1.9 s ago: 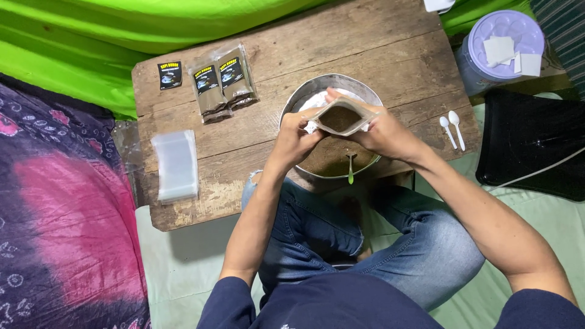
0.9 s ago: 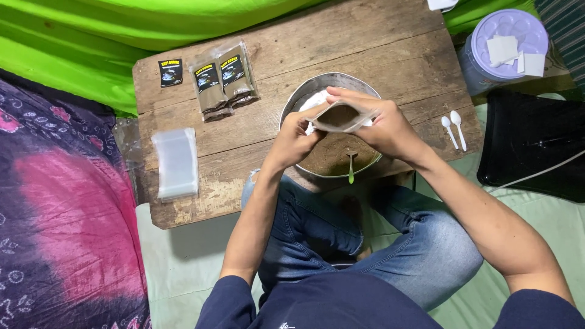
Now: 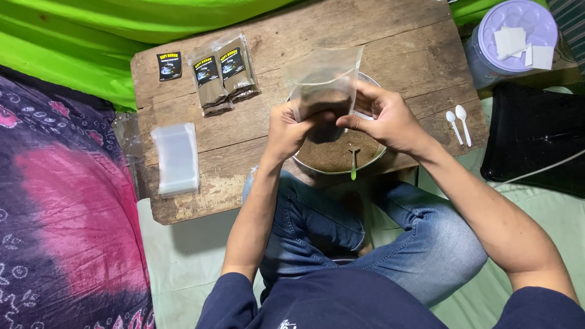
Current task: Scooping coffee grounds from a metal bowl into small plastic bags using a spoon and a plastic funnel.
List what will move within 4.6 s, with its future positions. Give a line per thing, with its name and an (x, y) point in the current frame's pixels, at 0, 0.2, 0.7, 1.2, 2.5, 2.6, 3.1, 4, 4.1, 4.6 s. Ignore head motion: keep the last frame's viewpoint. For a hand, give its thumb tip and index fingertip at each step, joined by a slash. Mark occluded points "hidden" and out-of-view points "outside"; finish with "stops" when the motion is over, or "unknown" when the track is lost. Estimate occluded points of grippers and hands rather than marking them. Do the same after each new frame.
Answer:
clear plastic pouch of coffee grounds: (324, 93) (335, 101) (336, 98) (333, 99) (332, 94) (325, 97) (291, 121) (291, 90) (296, 93) (311, 93)
metal spoon with green handle: (354, 161) (354, 161) (354, 161) (354, 161) (354, 161) (354, 161) (354, 161) (352, 133) (351, 141) (355, 138)
left hand: (331, 119)/(330, 108) (330, 131)/(333, 124) (328, 124)/(336, 115) (329, 111)/(328, 103) (348, 123)/(325, 83) (348, 118)/(310, 68) (329, 149)/(262, 85) (315, 99)/(278, 61) (323, 100)/(290, 58) (333, 105)/(316, 59)
right hand: (337, 126)/(336, 80) (346, 115)/(340, 106) (353, 105)/(346, 100) (346, 110)/(341, 99) (342, 132)/(340, 114) (341, 126)/(336, 120) (348, 191)/(322, 137) (360, 128)/(359, 122) (356, 137)/(352, 133) (354, 139)/(354, 136)

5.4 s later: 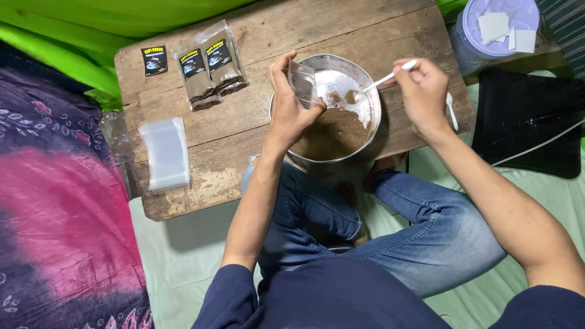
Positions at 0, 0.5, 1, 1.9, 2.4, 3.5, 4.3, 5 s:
clear plastic pouch of coffee grounds: (303, 85) (329, 101) (315, 90) (313, 88) (308, 88) (304, 90) (293, 82) (295, 82)
metal spoon with green handle: (379, 81) (372, 68) (384, 58) (350, 129) (367, 107) (374, 53) (334, 128) (330, 121)
left hand: (322, 101)/(291, 52) (338, 115)/(322, 62) (336, 102)/(309, 57) (338, 95)/(310, 49) (326, 102)/(299, 50) (319, 95)/(297, 50) (315, 91)/(276, 42) (316, 93)/(280, 40)
right hand: (396, 73)/(394, 65) (397, 55)/(396, 49) (412, 49)/(408, 43) (355, 128)/(351, 124) (379, 99)/(373, 93) (398, 53)/(402, 41) (337, 122)/(334, 122) (338, 121)/(335, 117)

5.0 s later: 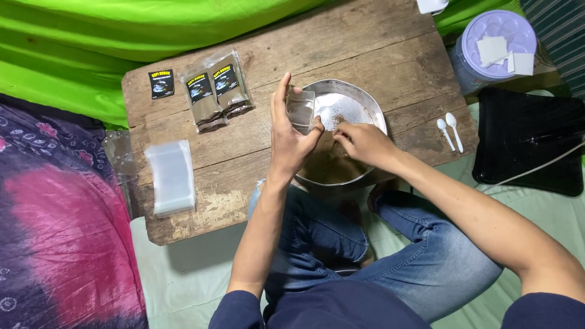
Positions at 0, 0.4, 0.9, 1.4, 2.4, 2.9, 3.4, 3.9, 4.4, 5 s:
clear plastic pouch of coffee grounds: (301, 110) (303, 113) (305, 113) (308, 116) (326, 122) (307, 111) (313, 116) (316, 117) (313, 117) (307, 113)
metal spoon with green handle: (334, 144) (345, 146) (346, 145) (377, 100) (337, 112) (362, 106) (344, 145) (339, 128) (338, 141) (336, 151)
left hand: (320, 120)/(286, 72) (325, 123)/(288, 74) (327, 125)/(286, 74) (329, 126)/(290, 74) (337, 134)/(313, 79) (326, 116)/(298, 75) (330, 122)/(304, 77) (334, 126)/(306, 79) (330, 124)/(303, 78) (326, 122)/(296, 78)
right hand: (340, 142)/(338, 139) (346, 149)/(344, 147) (348, 139)/(345, 140) (391, 89)/(389, 86) (344, 110)/(343, 107) (373, 96)/(370, 96) (348, 146)/(343, 142) (342, 128)/(340, 125) (339, 147)/(337, 144) (341, 152)/(338, 150)

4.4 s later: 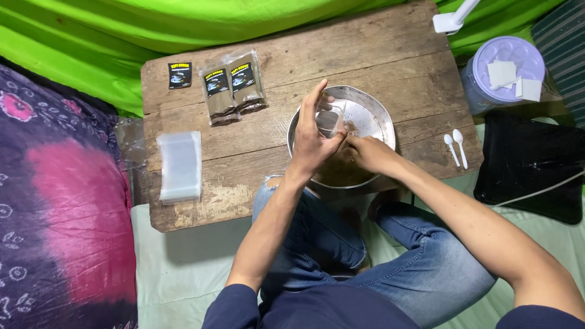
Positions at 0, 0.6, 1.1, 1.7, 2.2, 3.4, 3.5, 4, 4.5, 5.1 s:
clear plastic pouch of coffee grounds: (329, 119) (324, 114) (324, 114) (325, 114) (325, 114) (341, 122) (345, 125) (320, 113) (334, 120) (337, 121)
metal spoon with green handle: (347, 146) (345, 155) (340, 163) (348, 158) (353, 147) (402, 91) (363, 110) (384, 102) (373, 145) (354, 156)
left hand: (344, 128)/(325, 80) (341, 125)/(317, 79) (340, 124)/(316, 78) (341, 125)/(317, 78) (341, 126)/(313, 76) (349, 139)/(327, 86) (355, 141)/(331, 87) (335, 125)/(304, 83) (349, 128)/(320, 80) (352, 131)/(324, 83)
right hand: (348, 153)/(345, 149) (350, 157)/(346, 155) (343, 166)/(340, 162) (356, 157)/(348, 152) (357, 148)/(357, 144) (420, 85)/(422, 72) (379, 104)/(381, 98) (400, 100)/(392, 92) (373, 142)/(374, 144) (355, 161)/(354, 161)

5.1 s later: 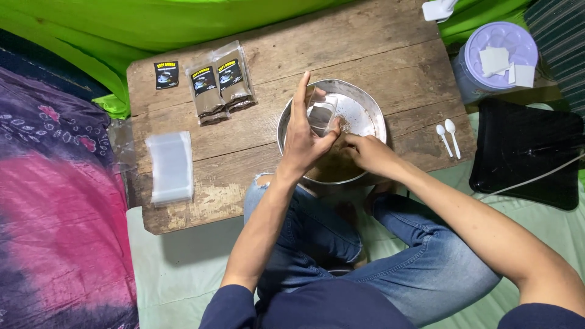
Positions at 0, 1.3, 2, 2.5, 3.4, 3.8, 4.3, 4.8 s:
metal spoon with green handle: (345, 148) (387, 82) (380, 79) (345, 153) (344, 144) (349, 141) (351, 134) (358, 145)
left hand: (339, 122)/(306, 75) (336, 134)/(315, 77) (332, 128)/(311, 74) (335, 119)/(304, 75) (332, 121)/(301, 77) stops
right hand: (346, 153)/(345, 153) (404, 73)/(401, 58) (399, 72)/(395, 70) (350, 159)/(347, 156) (345, 148)/(344, 148) (348, 141)/(344, 143) (356, 134)/(351, 129) (362, 145)/(355, 145)

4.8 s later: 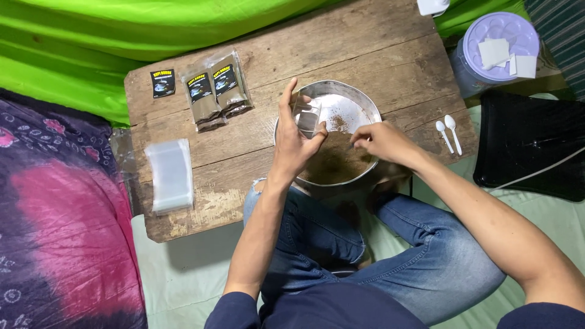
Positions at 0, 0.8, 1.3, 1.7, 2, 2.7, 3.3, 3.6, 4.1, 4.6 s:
clear plastic pouch of coffee grounds: (307, 118) (303, 113) (301, 109) (308, 113) (308, 112) (305, 108) (319, 118) (313, 114) (314, 118) (318, 120)
metal spoon with green handle: (354, 146) (356, 152) (351, 148) (349, 152) (354, 146) (377, 94) (337, 107) (367, 84) (361, 139) (353, 147)
left hand: (324, 126)/(293, 81) (321, 124)/(290, 77) (321, 122)/(293, 76) (327, 123)/(299, 76) (329, 124)/(300, 77) (324, 120)/(295, 74) (329, 132)/(308, 80) (322, 128)/(301, 79) (329, 127)/(303, 79) (336, 133)/(311, 82)
right hand: (358, 146)/(351, 146) (362, 153)/(355, 152) (357, 150)/(349, 141) (349, 145)/(345, 142) (357, 140)/(352, 136) (400, 79)/(399, 71) (347, 104)/(346, 96) (393, 71)/(396, 67) (363, 131)/(362, 128) (356, 141)/(352, 138)

